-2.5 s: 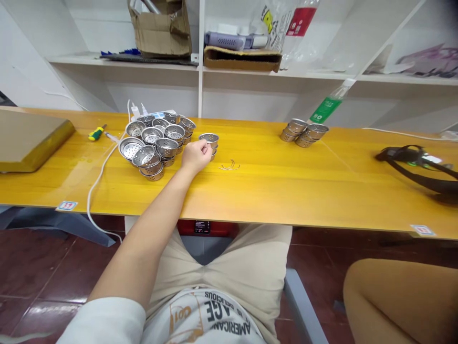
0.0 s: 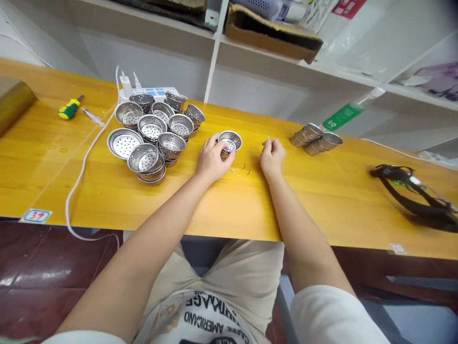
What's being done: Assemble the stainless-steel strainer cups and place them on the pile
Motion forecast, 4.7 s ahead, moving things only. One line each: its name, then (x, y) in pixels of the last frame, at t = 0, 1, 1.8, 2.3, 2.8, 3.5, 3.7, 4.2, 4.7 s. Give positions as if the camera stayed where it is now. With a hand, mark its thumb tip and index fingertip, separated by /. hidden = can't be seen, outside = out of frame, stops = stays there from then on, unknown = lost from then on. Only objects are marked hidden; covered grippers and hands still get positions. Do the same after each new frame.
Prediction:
perforated steel strainer cup: (229, 143) (234, 145) (226, 151) (227, 151) (227, 151) (234, 158) (235, 158) (237, 160) (238, 162)
thin wire handle: (269, 140) hidden (248, 158) (249, 159) (252, 167) (252, 167) (252, 167) stops
left hand: (233, 154)/(229, 151) (235, 153)/(226, 151) (231, 158)/(223, 137) (231, 159)/(223, 137) (231, 159)/(224, 135) (232, 165)/(239, 142) (233, 164)/(241, 142) (233, 166)/(241, 144) (236, 168)/(244, 148)
right hand: (268, 139)/(263, 147) (269, 137)/(261, 152) (242, 149)/(243, 153) (243, 147)/(246, 154) (253, 140)/(254, 154) (259, 139)/(261, 155) (258, 140)/(258, 155) (255, 145)/(254, 157) (253, 148)/(253, 161)

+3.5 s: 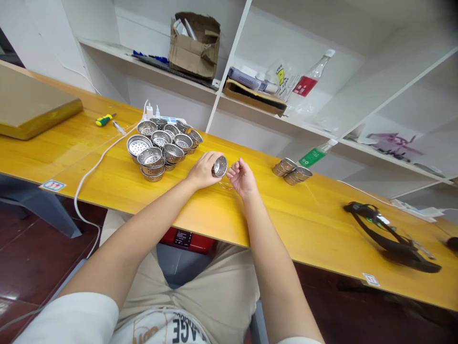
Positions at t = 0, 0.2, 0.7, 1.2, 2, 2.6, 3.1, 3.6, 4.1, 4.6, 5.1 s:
left hand: (219, 175)/(224, 156) (219, 174)/(225, 156) (219, 175)/(226, 158) (221, 177)/(228, 161) (231, 175)/(225, 158) unknown
right hand: (238, 155)/(240, 168) (237, 155)/(238, 168) (234, 157)/(234, 169) (232, 159)/(233, 171) (235, 155)/(234, 168) (223, 157)/(221, 169) (222, 159)/(222, 171) (220, 161)/(220, 173) stops

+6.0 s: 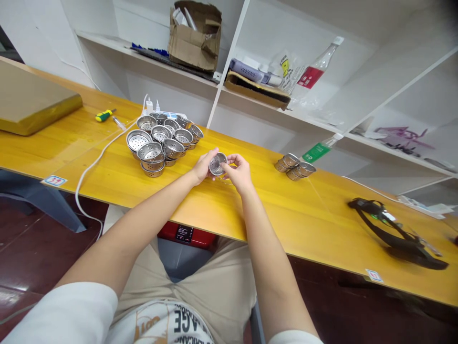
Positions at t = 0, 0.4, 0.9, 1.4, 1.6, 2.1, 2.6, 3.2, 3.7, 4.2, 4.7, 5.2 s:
perforated steel strainer cup: (218, 164) (219, 167) (222, 164) (217, 163) (218, 161) (216, 162) (218, 160) (216, 157) (216, 159) (229, 152) (229, 159) (222, 164)
left hand: (219, 145)/(223, 159) (225, 151)/(224, 159) (225, 153)/(224, 159) (219, 147)/(221, 156) (220, 147)/(220, 156) (217, 144)/(222, 154) (216, 141)/(222, 153) (216, 142)/(218, 152) (215, 142)/(220, 150) (212, 148)/(217, 149) (218, 167)/(210, 162) (213, 163)/(206, 156)
right hand: (219, 163)/(226, 160) (218, 167)/(225, 165) (213, 168)/(223, 164) (224, 156)/(223, 159) (212, 166)/(220, 159) (220, 159)/(226, 156) (227, 157)/(227, 158) (213, 162)/(214, 172) (220, 157)/(228, 162) (232, 153)/(237, 163) (234, 158)/(237, 166) (227, 164)/(231, 167)

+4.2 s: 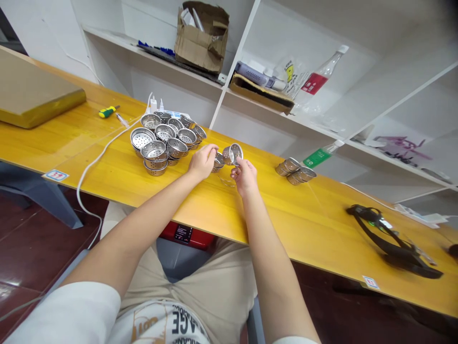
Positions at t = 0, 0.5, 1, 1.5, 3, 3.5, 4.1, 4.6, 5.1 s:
perforated steel strainer cup: (233, 154) (232, 161) (224, 165) (228, 162) stops
thin wire handle: (228, 183) (228, 183) (228, 183) (225, 182) hidden (232, 167) (234, 166) (234, 167) (229, 164)
left hand: (216, 149)/(221, 150) (220, 168)/(212, 163) (215, 164)/(208, 156) (223, 165)/(216, 145) (222, 167)/(217, 149) (220, 172)/(226, 156) (230, 171)/(222, 153) (230, 158)/(225, 154) (221, 142)/(222, 150)
right hand: (235, 155)/(240, 165) (236, 160)/(240, 168) (229, 165)/(233, 169) (226, 186)/(226, 183) unknown

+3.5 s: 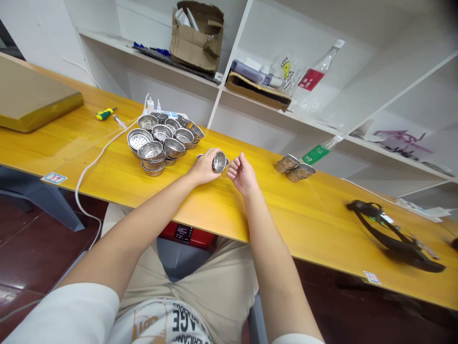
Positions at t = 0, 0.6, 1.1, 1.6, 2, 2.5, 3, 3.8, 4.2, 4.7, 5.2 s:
perforated steel strainer cup: (219, 161) (219, 158) (221, 158) (216, 159) (215, 159) (216, 162) (216, 162) (216, 167) stops
left hand: (218, 171)/(223, 155) (228, 170)/(219, 151) (227, 156)/(222, 152) (217, 141)/(219, 149) (217, 141)/(220, 149) (214, 144)/(218, 153) (214, 145)/(218, 153) (218, 152)/(221, 166) (220, 158)/(221, 172) (220, 158)/(222, 172) (218, 156)/(220, 169)
right hand: (242, 146)/(240, 165) (246, 145)/(244, 164) (245, 145)/(241, 164) (236, 148)/(233, 166) (237, 148)/(234, 166) (230, 154)/(228, 168) (231, 154)/(229, 168) (224, 157)/(222, 171) (221, 163)/(221, 174) stops

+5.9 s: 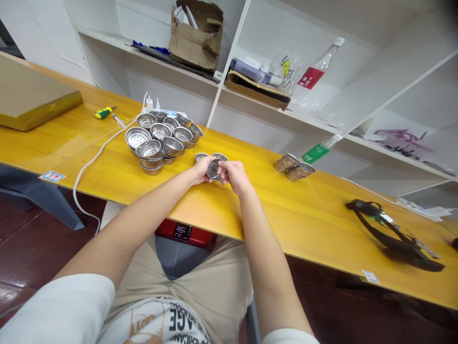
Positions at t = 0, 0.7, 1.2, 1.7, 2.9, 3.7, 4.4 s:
perforated steel strainer cup: (215, 169) (220, 159) (233, 155) (223, 153) (218, 150) stops
thin wire handle: hidden hidden (222, 176) (222, 176) (219, 174) (225, 165) (217, 162)
left hand: (217, 156)/(219, 169) (215, 146)/(223, 161) (209, 160)/(207, 148) (208, 170)/(205, 150) (208, 169)/(205, 149) (208, 169)/(206, 149) (209, 168)/(209, 150)
right hand: (218, 162)/(220, 173) (223, 156)/(232, 163) (235, 158)/(239, 164) (228, 152)/(228, 160) (220, 179)/(221, 179) (223, 169)/(225, 170) (212, 162)/(218, 163)

